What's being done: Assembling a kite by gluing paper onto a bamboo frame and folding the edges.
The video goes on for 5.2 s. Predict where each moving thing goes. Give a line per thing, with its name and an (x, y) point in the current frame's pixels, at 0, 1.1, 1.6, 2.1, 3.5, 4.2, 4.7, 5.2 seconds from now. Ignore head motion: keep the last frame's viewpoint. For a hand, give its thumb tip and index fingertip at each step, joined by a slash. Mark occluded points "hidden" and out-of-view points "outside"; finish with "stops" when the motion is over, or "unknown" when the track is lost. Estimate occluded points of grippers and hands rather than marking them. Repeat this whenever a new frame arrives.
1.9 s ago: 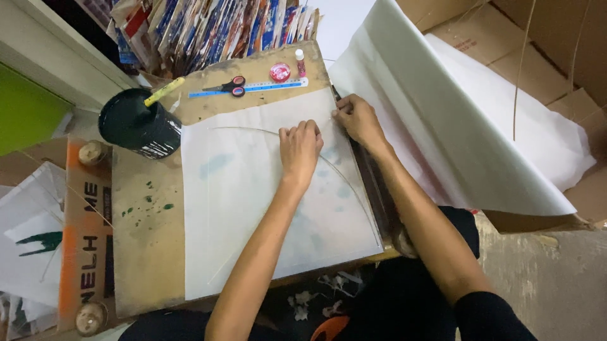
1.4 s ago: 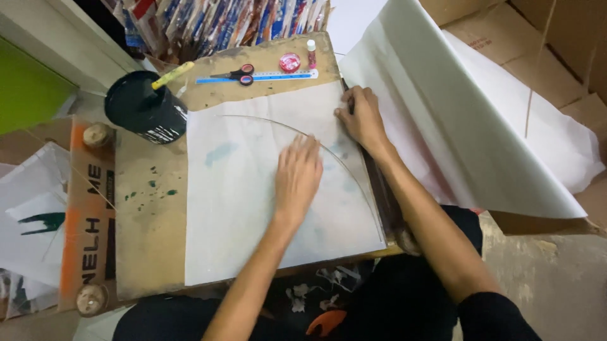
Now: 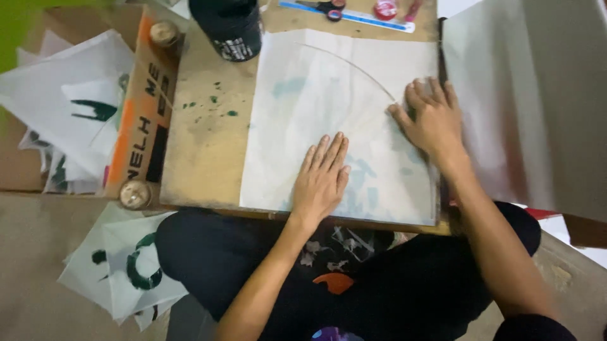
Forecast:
white paper kite with bamboo frame: (343, 128) (347, 132) (342, 133) (342, 136) (332, 138) (333, 137) (338, 131) (345, 123)
left hand: (348, 168)/(346, 139) (361, 166)/(354, 139) (405, 113)/(406, 93) (410, 102)/(403, 93) (413, 48)/(414, 40) (414, 47)/(413, 38) (423, 38)/(428, 27) (422, 70)/(422, 61)
right hand: (391, 105)/(406, 85) (407, 106)/(408, 86) (413, 107)/(409, 85) (442, 74)/(438, 61) (425, 61)/(432, 42) (428, 53)/(436, 35) (421, 71)/(428, 72) (422, 67)/(427, 62)

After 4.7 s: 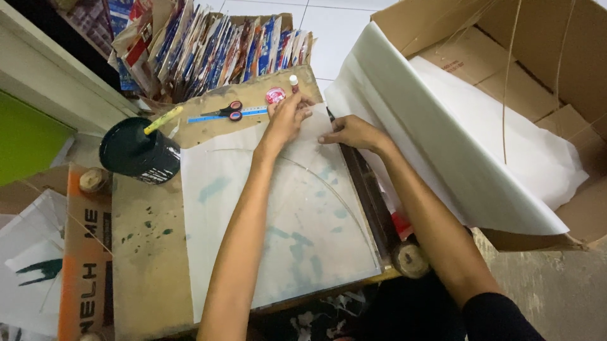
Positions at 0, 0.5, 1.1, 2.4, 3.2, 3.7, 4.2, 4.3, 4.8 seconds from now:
white paper kite with bamboo frame: (271, 212) (269, 207) (262, 202) (269, 203) (275, 214) (292, 267) (148, 336) (169, 313) (224, 253)
left hand: (311, 113)/(311, 104) (314, 144)/(311, 137) (312, 155)/(312, 148) (342, 157)/(331, 148) (348, 167)/(350, 172) (338, 170)/(337, 168) (118, 281)/(79, 283) (105, 290)/(73, 291) (109, 259)/(103, 249)
right hand: (318, 141)/(328, 136) (316, 139)/(321, 131) (323, 134)/(325, 135) (331, 137)/(332, 142) (353, 153)/(352, 158) (345, 142)/(361, 139) outside outside (211, 273)/(199, 255)

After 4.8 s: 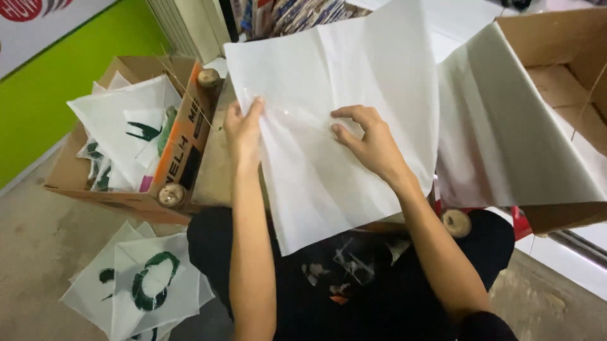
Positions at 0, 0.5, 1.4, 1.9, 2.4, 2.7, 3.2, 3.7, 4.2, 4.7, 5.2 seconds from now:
white paper kite with bamboo frame: (341, 128) (341, 148) (330, 163) (328, 161) (329, 160) (328, 160) (329, 158) (329, 158) stops
left hand: (265, 101)/(250, 101) (273, 132)/(259, 135) (261, 173)/(259, 151) (262, 164)/(261, 149) (271, 165)/(271, 150) (274, 166)/(275, 149) (286, 170)/(289, 156) (296, 171)/(301, 160) (314, 175)/(319, 165) (330, 179)/(335, 168) (350, 182)/(357, 174)
right hand: (336, 132)/(332, 117) (311, 152)/(301, 143) (276, 159)/(269, 155) (271, 164)/(265, 152) (280, 169)/(281, 161) (293, 174)/(291, 166) (302, 174)/(298, 165) (318, 180)/(312, 168) (332, 185)/(325, 173) (349, 189)/(342, 175) (372, 195)/(368, 182)

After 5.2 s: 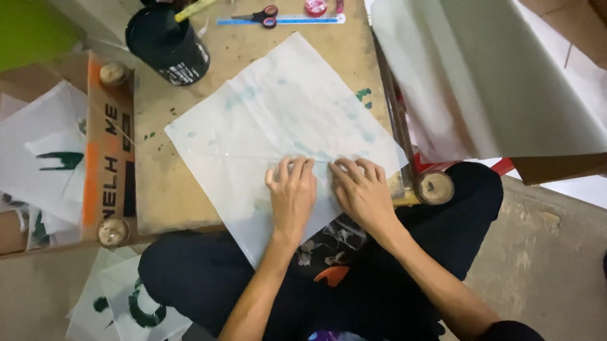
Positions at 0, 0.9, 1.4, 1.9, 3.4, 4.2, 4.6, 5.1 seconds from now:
white paper kite with bamboo frame: (284, 149) (291, 145) (293, 144) (297, 144) (284, 152) (287, 153) (290, 158) (293, 154)
left hand: (309, 171)/(315, 161) (354, 170)/(360, 162) (376, 174)/(385, 164) (386, 175)/(394, 165) (186, 165)/(179, 170) (191, 157)/(176, 160) (187, 160)/(176, 163) (195, 158)/(203, 162)
right hand: (337, 181)/(330, 165) (379, 183)/(374, 165) (399, 188)/(391, 167) (408, 187)/(399, 167) (204, 148)/(204, 144) (186, 144)/(166, 145) (189, 151)/(171, 150) (182, 153)/(174, 153)

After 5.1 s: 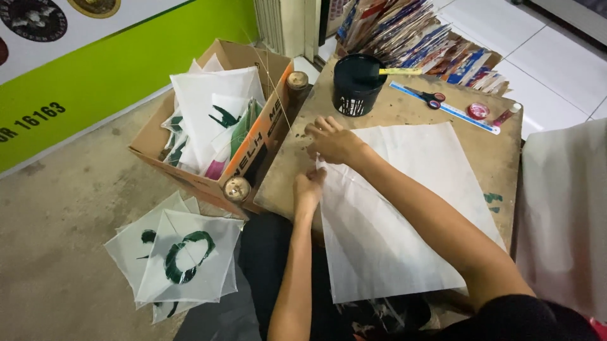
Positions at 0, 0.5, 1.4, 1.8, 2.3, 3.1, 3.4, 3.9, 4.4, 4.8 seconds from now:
white paper kite with bamboo frame: (408, 210) (402, 209) (405, 205) (412, 214) (557, 255) (442, 161) (415, 187) (409, 202) (413, 202) (415, 202)
left hand: (325, 170)/(324, 176) (319, 155)/(316, 157) (321, 154)/(324, 154) (343, 145)/(349, 147) (559, 178)/(538, 130) (551, 213)/(576, 186) (514, 222)/(519, 196) (491, 206)/(492, 190) (468, 198)/(474, 193) (469, 196)/(476, 194)
right hand: (320, 161)/(314, 157) (305, 145)/(316, 137) (311, 141)/(316, 144) (335, 114)/(334, 116) outside/(600, 132) (581, 172)/(567, 176) (518, 183)/(515, 186) (494, 179)/(498, 175) (505, 180)/(509, 177) (508, 180)/(511, 176)

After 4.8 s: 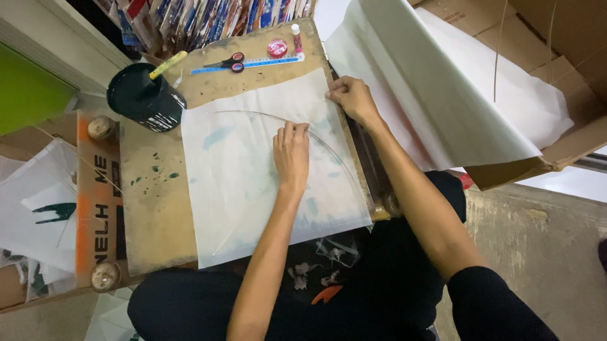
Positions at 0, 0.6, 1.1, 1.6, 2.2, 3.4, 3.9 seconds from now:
white paper kite with bamboo frame: (270, 168) (265, 158) (276, 152) (271, 148) (273, 157) (274, 160) (274, 168)
left hand: (304, 134)/(307, 128) (313, 151)/(317, 146) (306, 182)/(310, 181) (310, 192)/(305, 189) (317, 202)/(309, 195) (310, 185)/(302, 170) (281, 155)/(280, 154)
right hand: (329, 96)/(331, 89) (349, 124)/(360, 116) (362, 158)/(365, 146) (355, 174)/(360, 157) (355, 174)/(361, 160) (304, 163)/(298, 157) (241, 62)/(242, 61)

